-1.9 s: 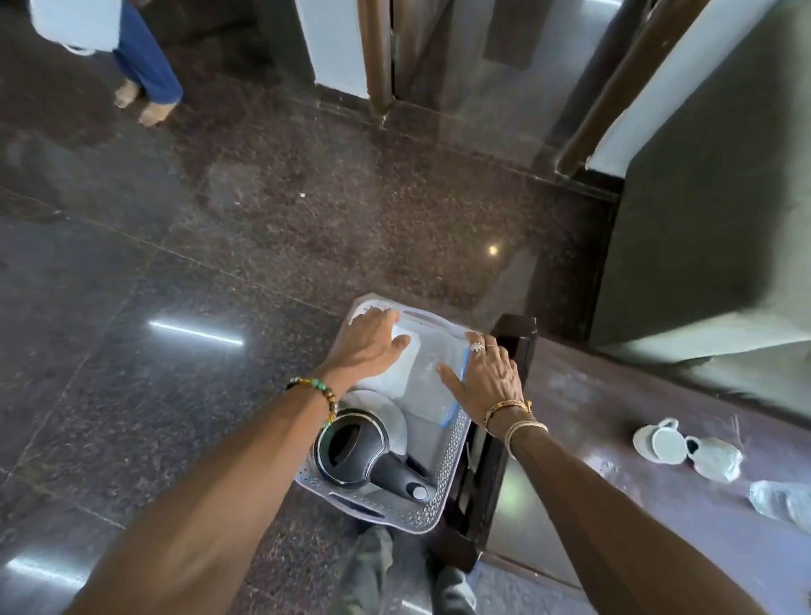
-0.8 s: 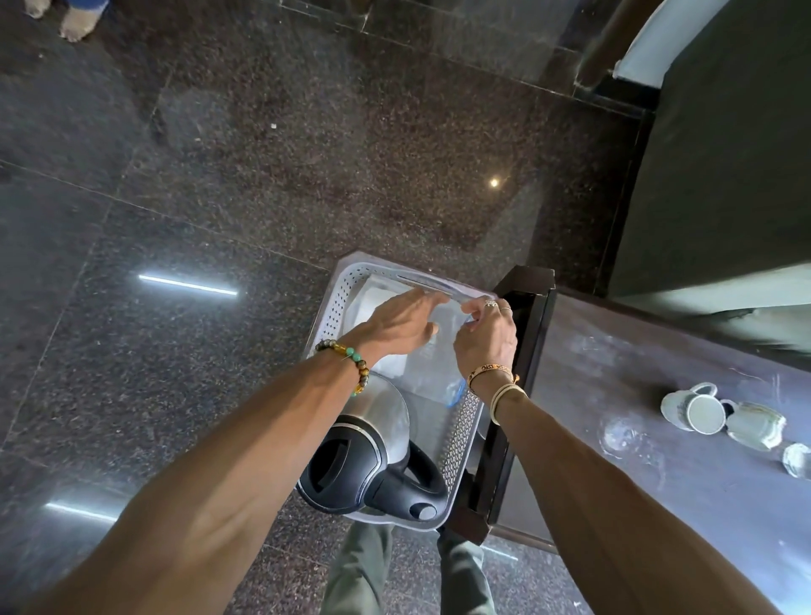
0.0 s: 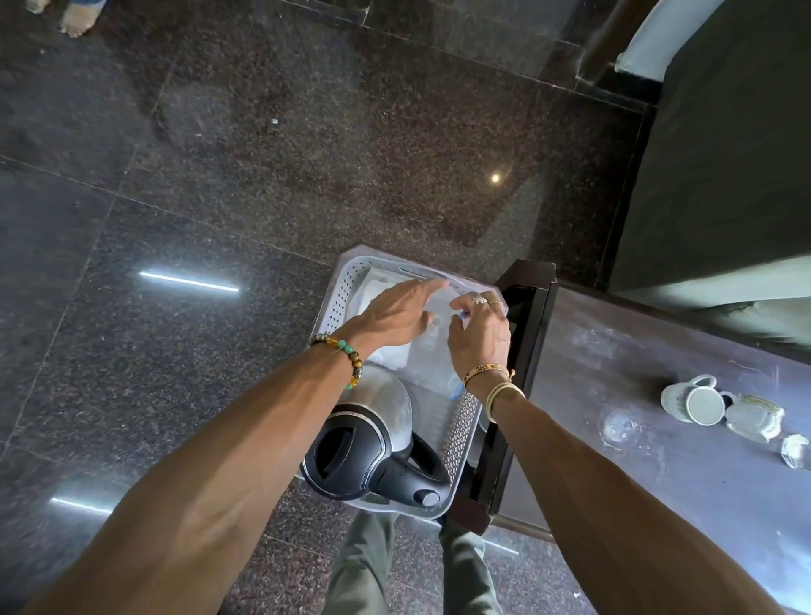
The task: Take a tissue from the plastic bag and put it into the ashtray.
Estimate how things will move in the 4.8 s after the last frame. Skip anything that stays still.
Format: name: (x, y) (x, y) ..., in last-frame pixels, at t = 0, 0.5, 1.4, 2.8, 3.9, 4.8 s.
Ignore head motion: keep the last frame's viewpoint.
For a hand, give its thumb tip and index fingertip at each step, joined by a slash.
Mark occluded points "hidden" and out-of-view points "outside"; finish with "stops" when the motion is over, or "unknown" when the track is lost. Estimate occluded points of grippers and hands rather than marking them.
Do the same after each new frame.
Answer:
clear zip bag with blue seal: (424, 349) (423, 363) (626, 472) outside outside outside
white tissue: (378, 311) (378, 311) hidden hidden (714, 568) (779, 571)
left hand: (430, 313)/(445, 279) (431, 299)/(432, 309) (597, 321)/(541, 325) (747, 335)/(754, 324) (738, 541)/(780, 478) (745, 408)/(696, 403)
right hand: (462, 319)/(452, 305) (448, 336)/(442, 309) (537, 348)/(574, 347) (749, 519)/(722, 507) (808, 448)/outside (792, 457)/(772, 491)

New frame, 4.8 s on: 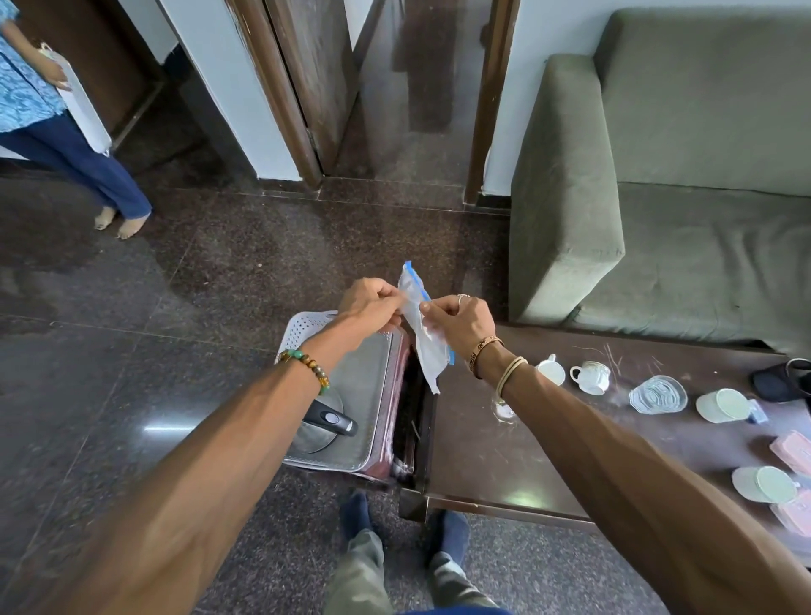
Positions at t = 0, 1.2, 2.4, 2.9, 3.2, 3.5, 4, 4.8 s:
clear zip bag with blue seal: (424, 330) (434, 321) (419, 329) (434, 342) (434, 342) (408, 322) (346, 289) (313, 312)
white tissue: (428, 349) (416, 333) (393, 324) (404, 333) (413, 330) (423, 327) (423, 292) (362, 333)
left hand: (411, 295)/(402, 302) (420, 268)/(415, 292) (383, 299)/(387, 297) (385, 286)/(407, 302) (384, 305)/(390, 306) (360, 310)/(359, 303) (303, 287)/(305, 281) (283, 301)/(287, 297)
right hand: (422, 304)/(424, 321) (423, 329)/(427, 333) (404, 335)/(410, 338) (410, 353)/(407, 365) unknown

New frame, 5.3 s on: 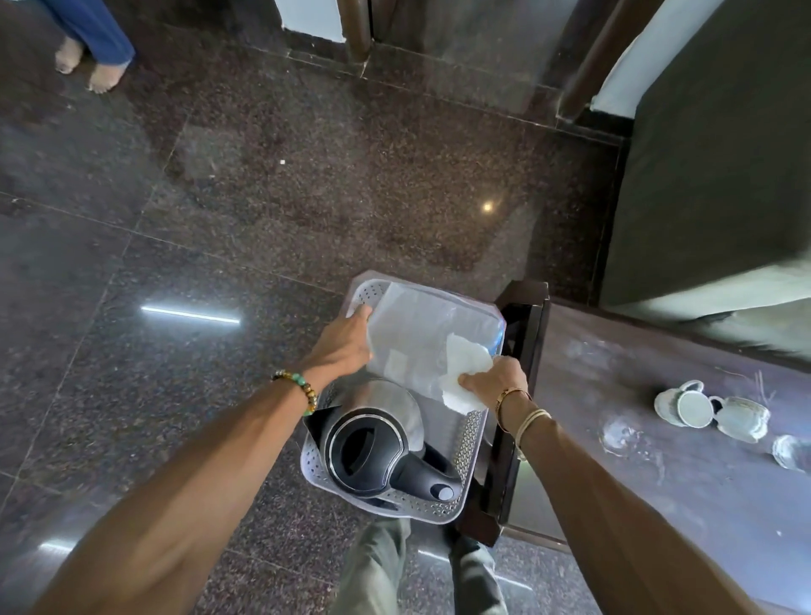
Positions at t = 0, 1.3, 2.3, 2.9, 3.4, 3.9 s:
clear zip bag with blue seal: (428, 340) (418, 354) (456, 409) (456, 409) hidden hidden
white tissue: (465, 373) (452, 343) outside hidden hidden hidden
left hand: (367, 351)/(370, 315) (419, 341)/(410, 322) outside unknown
right hand: (464, 379)/(477, 374) (448, 344)/(462, 339) outside outside unknown

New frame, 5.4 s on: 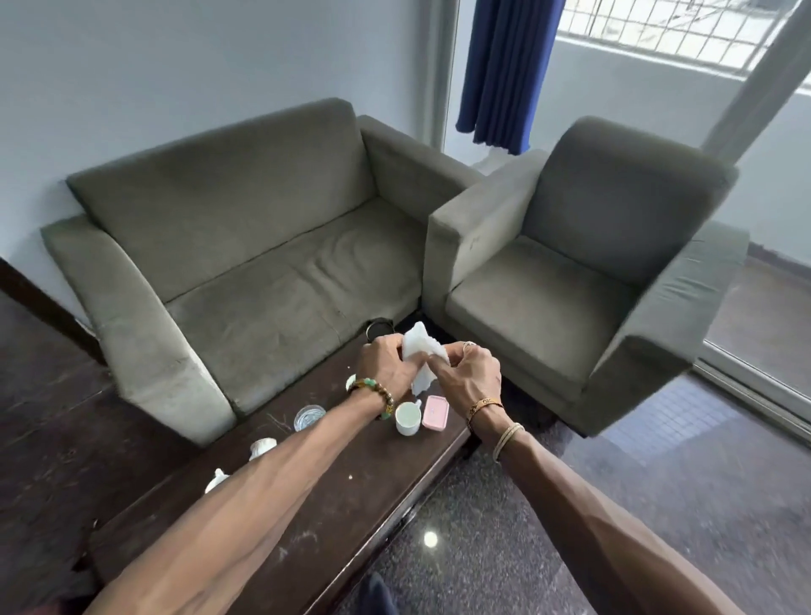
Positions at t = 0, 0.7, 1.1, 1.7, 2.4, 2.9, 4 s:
white tissue: (422, 353) (385, 326) (391, 309) (386, 311) (380, 326) (382, 330) (382, 334)
left hand: (429, 353)/(410, 365) (382, 326)/(371, 342) (387, 312)/(378, 323) (380, 317)/(379, 325) (374, 331)/(372, 335) (374, 333)/(374, 338) (369, 328)/(363, 315)
right hand: (432, 355)/(436, 368) (391, 330)/(404, 338) (398, 312)/(411, 318) (393, 316)/(398, 315) (382, 328)/(387, 330) (387, 331)/(387, 334) (397, 312)/(399, 296)

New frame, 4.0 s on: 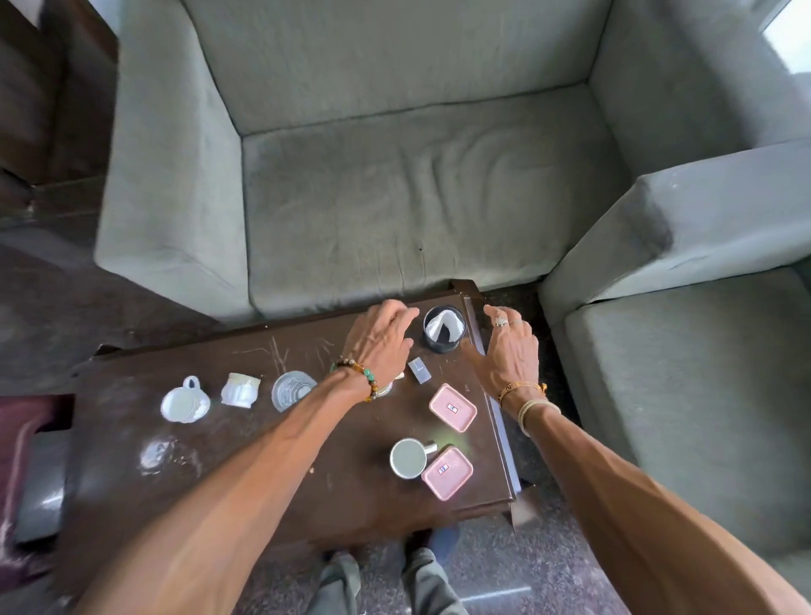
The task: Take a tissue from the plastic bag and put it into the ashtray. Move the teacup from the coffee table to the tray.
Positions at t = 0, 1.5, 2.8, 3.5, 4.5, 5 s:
pale green teacup: (409, 458) (409, 458) (409, 458) (409, 458) (409, 456) (282, 435)
left hand: (406, 341)/(410, 314) outside (336, 493)/(339, 456) (388, 475)/(387, 441) (405, 476)/(406, 434) (287, 474)/(277, 426)
right hand: (463, 340)/(486, 309) outside/(106, 513) (434, 497)/(467, 448) (423, 486)/(438, 452) (411, 470)/(418, 440) (293, 462)/(292, 415)

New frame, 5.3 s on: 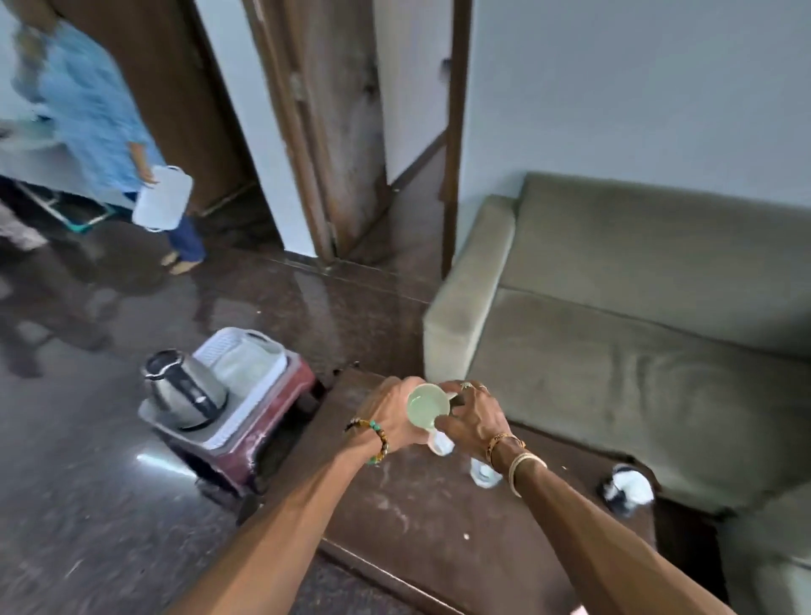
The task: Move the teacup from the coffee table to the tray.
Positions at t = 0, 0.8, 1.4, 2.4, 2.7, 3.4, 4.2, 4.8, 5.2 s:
pale green teacup: (427, 407) (118, 387) (133, 316) (200, 322) (208, 334) (214, 339) (169, 342) (103, 345) hidden
left hand: (434, 438)/(427, 394) (131, 411)/(122, 376) (142, 331)/(135, 308) (195, 337)/(207, 326) (201, 345)/(212, 343) (200, 343)/(207, 342) (245, 265)/(253, 256) (321, 390)/(340, 358) (444, 556)/(473, 513)
right hand: (438, 425)/(435, 395) (118, 393)/(156, 360) (144, 319)/(159, 304) (199, 323)/(204, 328) (206, 334)/(210, 339) (218, 338)/(239, 334) (254, 291)/(287, 278) (330, 456)/(387, 452) outside

